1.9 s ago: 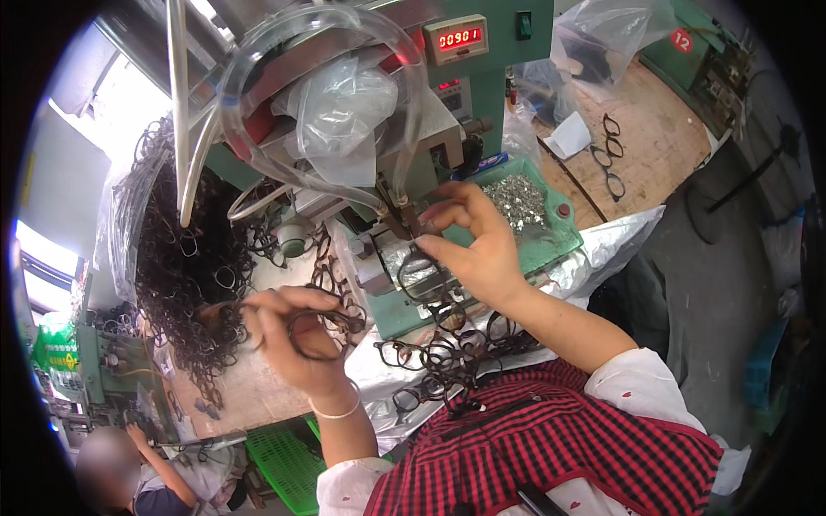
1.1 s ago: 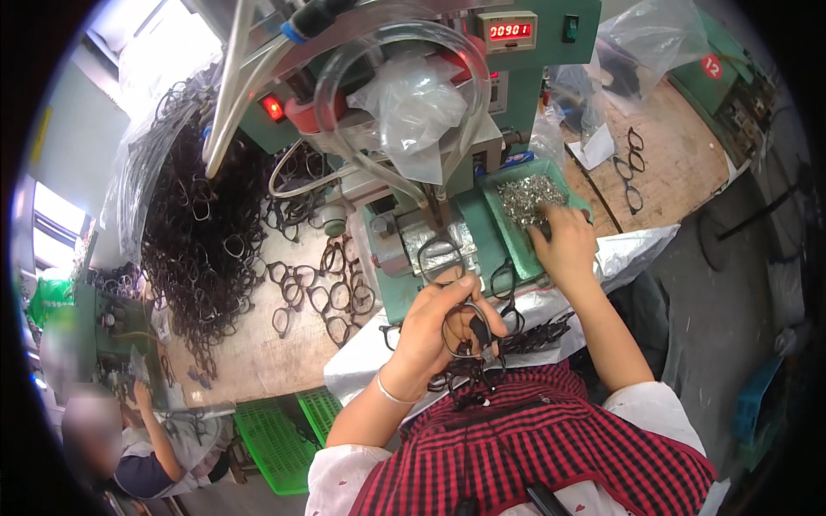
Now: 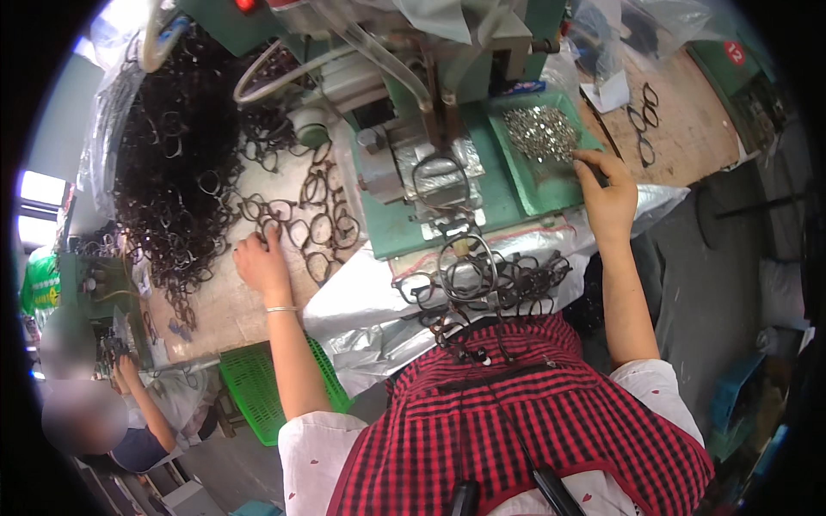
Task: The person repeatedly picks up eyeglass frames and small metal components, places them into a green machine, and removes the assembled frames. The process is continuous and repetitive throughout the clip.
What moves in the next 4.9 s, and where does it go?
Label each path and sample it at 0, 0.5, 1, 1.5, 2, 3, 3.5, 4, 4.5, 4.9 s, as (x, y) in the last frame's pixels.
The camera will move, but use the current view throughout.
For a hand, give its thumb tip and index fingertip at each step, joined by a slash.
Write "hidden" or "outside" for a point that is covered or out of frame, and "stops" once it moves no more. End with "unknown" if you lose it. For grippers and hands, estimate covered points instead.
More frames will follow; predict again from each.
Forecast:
dark eyeglass frame: (266, 213) (278, 208) (318, 224) (467, 216) (452, 227) (452, 227) hidden hidden hidden hidden
dark eyeglass frame: hidden hidden hidden (270, 202) (270, 202) (287, 220) (452, 308) (451, 222) (460, 221) (460, 221)
left hand: (270, 227)/(258, 240) (276, 210)/(281, 206) (353, 208)/(364, 183) (462, 252)/(479, 228) (199, 210)/(195, 193) (276, 202)/(306, 199) (478, 279)/(491, 313) (463, 201)/(483, 238) (236, 198)/(234, 195) (251, 209)/(255, 210)
right hand: (578, 166)/(578, 155) (461, 138)/(478, 94) (478, 160)/(491, 96) (549, 149)/(555, 134) (546, 131)/(546, 122) (463, 145)/(480, 109) (472, 159)/(479, 102) (557, 178)/(558, 170) (558, 155)/(561, 145) (603, 186)/(605, 177)

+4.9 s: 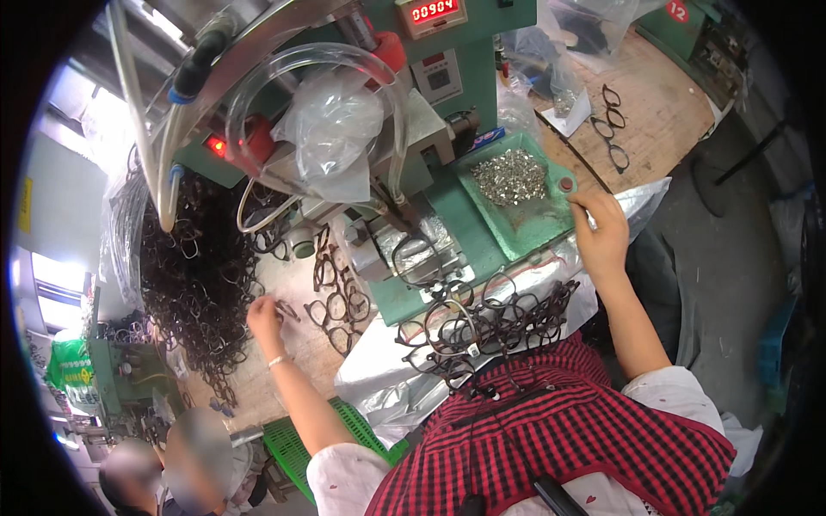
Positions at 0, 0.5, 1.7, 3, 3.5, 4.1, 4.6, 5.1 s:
dark eyeglass frame: (281, 310) (300, 302) (438, 286) (429, 295) hidden hidden hidden hidden
dark eyeglass frame: hidden hidden hidden (272, 280) (447, 368) (423, 281) (444, 278) (444, 278)
left hand: (269, 302)/(272, 303) (286, 303)/(289, 297) (441, 314)/(448, 299) (274, 289)/(280, 290) (465, 385)/(466, 378) (438, 320)/(445, 303) (260, 255)/(239, 254) (239, 291)/(230, 278)
right hand: (570, 209)/(569, 200) (427, 220)/(425, 199) (511, 190)/(514, 178) (450, 210)/(444, 189) (404, 235)/(409, 178) (520, 207)/(524, 183) (499, 174)/(497, 167) (511, 182)/(509, 172)

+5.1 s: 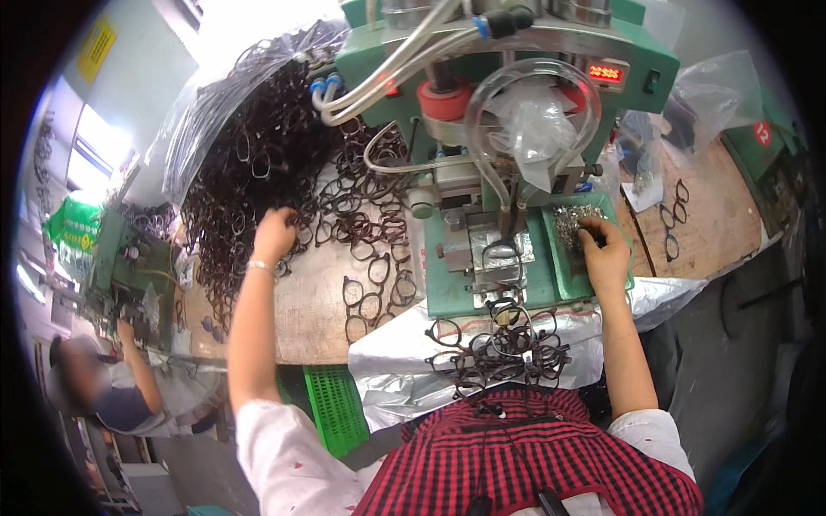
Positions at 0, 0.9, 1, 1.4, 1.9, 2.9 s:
dark eyeglass frame: (294, 232) (367, 203) (369, 203) (468, 292) (515, 291) (493, 294)
left hand: (296, 223)/(291, 208) (386, 224)/(384, 189) (386, 206)/(389, 178) (493, 308)/(508, 297) (487, 323)/(502, 305) (362, 224)/(356, 212)
right hand: (588, 234)/(589, 225) (506, 231)/(523, 196) (503, 231)/(521, 194) (562, 247)/(565, 209) (577, 213)/(584, 198) (583, 226)/(583, 216)

